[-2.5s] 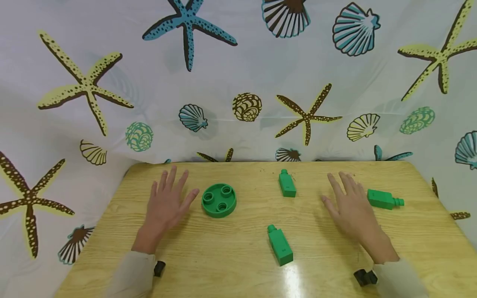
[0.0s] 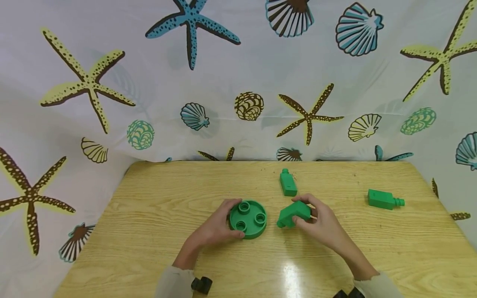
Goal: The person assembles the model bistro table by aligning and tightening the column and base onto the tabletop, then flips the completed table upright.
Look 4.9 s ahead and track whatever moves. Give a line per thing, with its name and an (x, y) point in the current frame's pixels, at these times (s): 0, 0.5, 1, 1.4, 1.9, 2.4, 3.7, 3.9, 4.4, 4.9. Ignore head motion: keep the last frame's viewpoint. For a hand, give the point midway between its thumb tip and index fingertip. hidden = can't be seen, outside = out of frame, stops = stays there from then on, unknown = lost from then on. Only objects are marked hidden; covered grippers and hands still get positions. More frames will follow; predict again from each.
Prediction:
green round three-socket tabletop: (248, 219) (254, 222) stops
green square threaded leg: (294, 214) (291, 206) (284, 206) (277, 214) (275, 217) (274, 219) (272, 224) (270, 224) (267, 223) (265, 219)
left hand: (231, 209) (239, 211) stops
right hand: (274, 203) (275, 194) (269, 196) (262, 203) (259, 208) (259, 209) (262, 213) (261, 213) (257, 216) (256, 215)

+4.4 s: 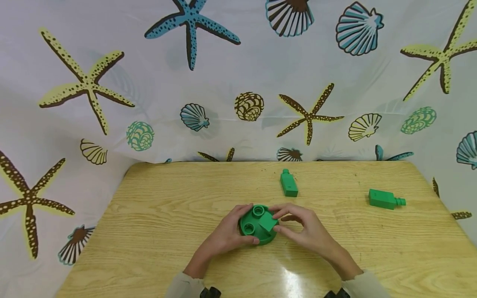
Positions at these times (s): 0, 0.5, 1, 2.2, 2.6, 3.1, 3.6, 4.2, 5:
green round three-socket tabletop: (258, 224) (258, 224) (258, 225) (258, 224) (258, 224) (258, 224) (258, 224) (260, 221) (267, 214)
green square threaded leg: (268, 223) (266, 219) (268, 218) (276, 220) (276, 222) (275, 223) (274, 223) (275, 225) (261, 218)
left hand: (243, 213) (243, 213) (243, 213) (243, 213) (243, 213) (243, 213) (243, 212) (265, 217) (249, 210)
right hand: (258, 216) (257, 215) (250, 209) (264, 210) (260, 213) (257, 215) (257, 208) (272, 178) (280, 176)

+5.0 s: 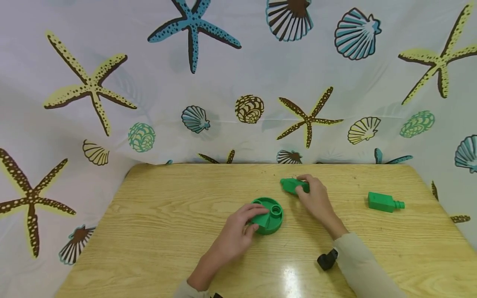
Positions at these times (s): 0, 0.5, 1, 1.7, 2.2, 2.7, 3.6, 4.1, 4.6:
green square threaded leg: (260, 219) (256, 217) (253, 214) (251, 210) stops
green square threaded leg: (294, 186) (297, 188) (302, 190) (291, 199) (284, 205) (281, 208) (279, 209) stops
left hand: (249, 211) (249, 211) (242, 205) (242, 201) stops
right hand: (280, 178) (283, 180) (287, 183) (276, 189) (269, 195) (263, 200) stops

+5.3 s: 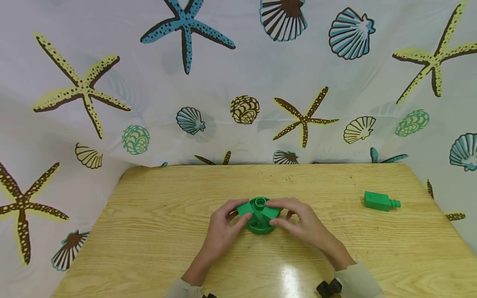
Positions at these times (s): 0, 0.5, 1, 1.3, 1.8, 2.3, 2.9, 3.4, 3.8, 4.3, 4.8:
left hand: (238, 201) (237, 201) (237, 201) (237, 201) (237, 201) (238, 201) (238, 201) (238, 201) (238, 202) (238, 201) (256, 205)
right hand: (254, 206) (255, 204) (252, 202) (252, 202) (259, 200) (262, 201) (260, 206) (258, 207) (257, 207) (260, 204) (299, 186)

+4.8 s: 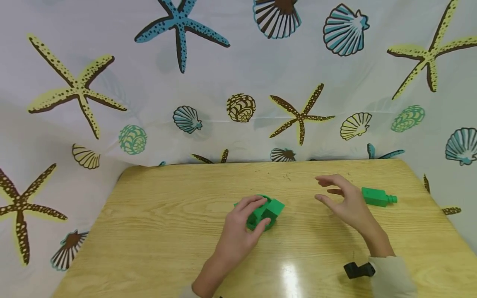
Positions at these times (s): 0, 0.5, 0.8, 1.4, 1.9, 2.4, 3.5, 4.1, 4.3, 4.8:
green square threaded leg: (239, 207) (243, 210) (243, 209) (244, 194) (244, 189) (251, 187) (258, 188) stops
green square threaded leg: (273, 210) (276, 209) (275, 212) (261, 213) (253, 211) (249, 210) stops
green square threaded leg: (376, 197) (376, 197) (376, 196) (374, 197) (368, 191) (350, 190) (309, 189) (286, 196) (281, 197) (276, 200)
left hand: (253, 203) (263, 201) (264, 200) (254, 203) (248, 205) (242, 203) (239, 198) stops
right hand: (296, 184) (331, 181) (339, 184) (343, 188) (340, 181) (328, 179) (294, 181) (274, 190) (268, 191) (262, 193)

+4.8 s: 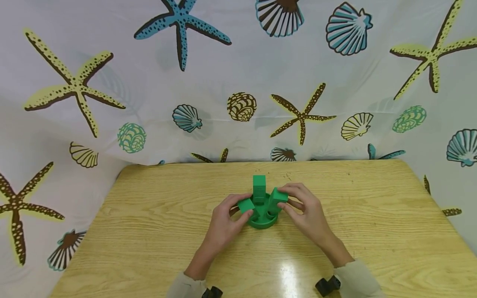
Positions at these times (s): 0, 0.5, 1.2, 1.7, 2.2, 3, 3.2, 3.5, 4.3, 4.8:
green square threaded leg: (277, 201) (274, 203) (276, 204) (274, 205) (273, 207) (270, 208) (269, 205) (269, 203) (273, 204) (276, 204)
right hand: (262, 193) (259, 197) (260, 198) (260, 199) (262, 199) (253, 201) (254, 198) (254, 198) (257, 195) (262, 197)

